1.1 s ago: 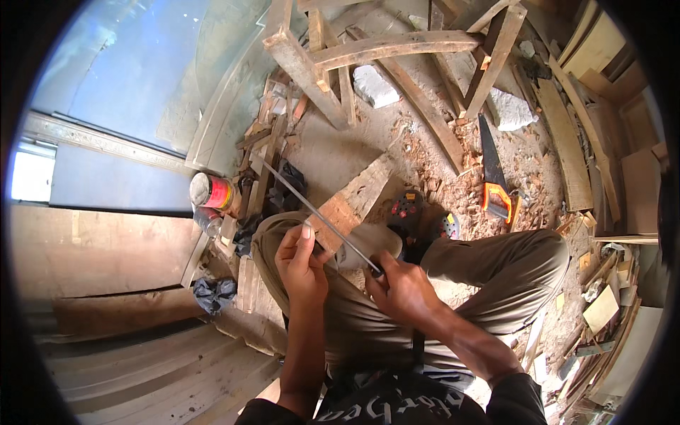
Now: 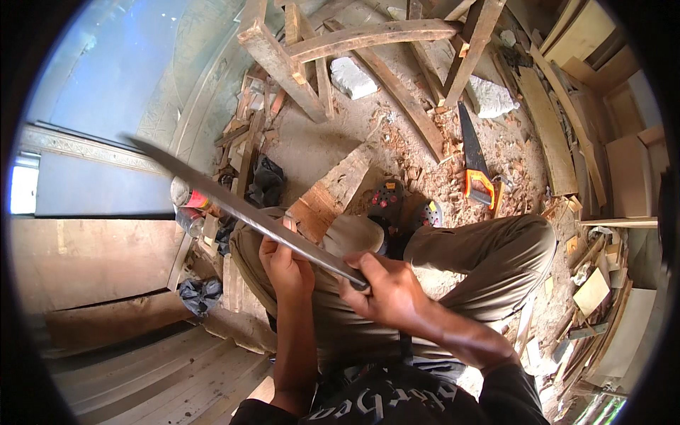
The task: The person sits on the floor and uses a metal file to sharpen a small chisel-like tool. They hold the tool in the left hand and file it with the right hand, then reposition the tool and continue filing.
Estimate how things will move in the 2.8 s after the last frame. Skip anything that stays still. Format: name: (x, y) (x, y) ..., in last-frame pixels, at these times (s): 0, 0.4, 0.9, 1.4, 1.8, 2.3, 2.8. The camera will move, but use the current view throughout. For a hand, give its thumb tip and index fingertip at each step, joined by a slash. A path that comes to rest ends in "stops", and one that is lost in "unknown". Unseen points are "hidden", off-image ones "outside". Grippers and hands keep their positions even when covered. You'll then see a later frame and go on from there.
long metal file-like blade: (253, 216) (302, 207) (256, 224) (292, 204) (307, 199) (320, 150) (334, 123)
weathered wooden beam with notched end: (330, 197) (338, 193) (337, 198) (337, 195) (335, 197) (337, 167) (329, 145)
left hand: (282, 225)/(288, 220) (283, 223)/(292, 224) (286, 231)/(292, 229) (289, 232)/(292, 228) (292, 224)/(295, 218) (293, 165)/(311, 154) (303, 126)/(314, 121)
right hand: (341, 278)/(352, 261) (355, 259)/(362, 240) (346, 277)/(352, 257) (354, 264)/(361, 248) (361, 250)/(368, 236) (361, 219)/(369, 209) (363, 190)/(368, 187)

